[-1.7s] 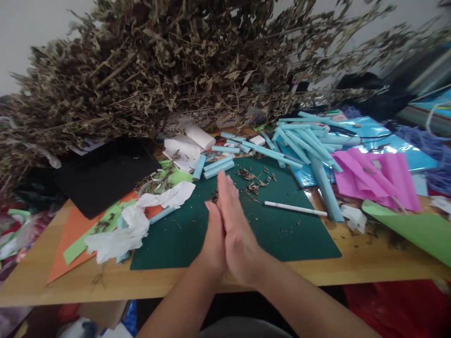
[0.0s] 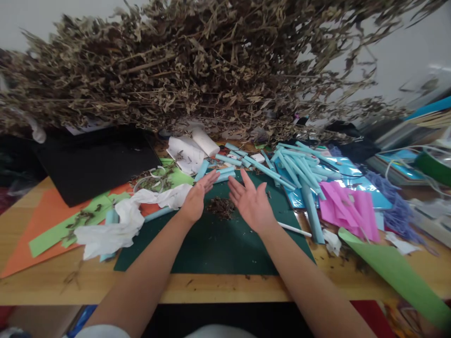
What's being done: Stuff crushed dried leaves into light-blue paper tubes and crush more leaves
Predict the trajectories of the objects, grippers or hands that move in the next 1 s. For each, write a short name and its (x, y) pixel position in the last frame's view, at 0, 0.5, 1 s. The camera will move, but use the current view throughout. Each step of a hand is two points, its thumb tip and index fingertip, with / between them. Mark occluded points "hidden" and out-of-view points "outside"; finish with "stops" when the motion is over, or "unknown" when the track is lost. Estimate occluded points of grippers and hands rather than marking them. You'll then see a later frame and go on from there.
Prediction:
left hand: (201, 181)/(216, 170) (213, 201)/(214, 198) (211, 203)/(215, 204)
right hand: (264, 179)/(241, 169) (268, 181)/(266, 178) (254, 200)/(252, 196)

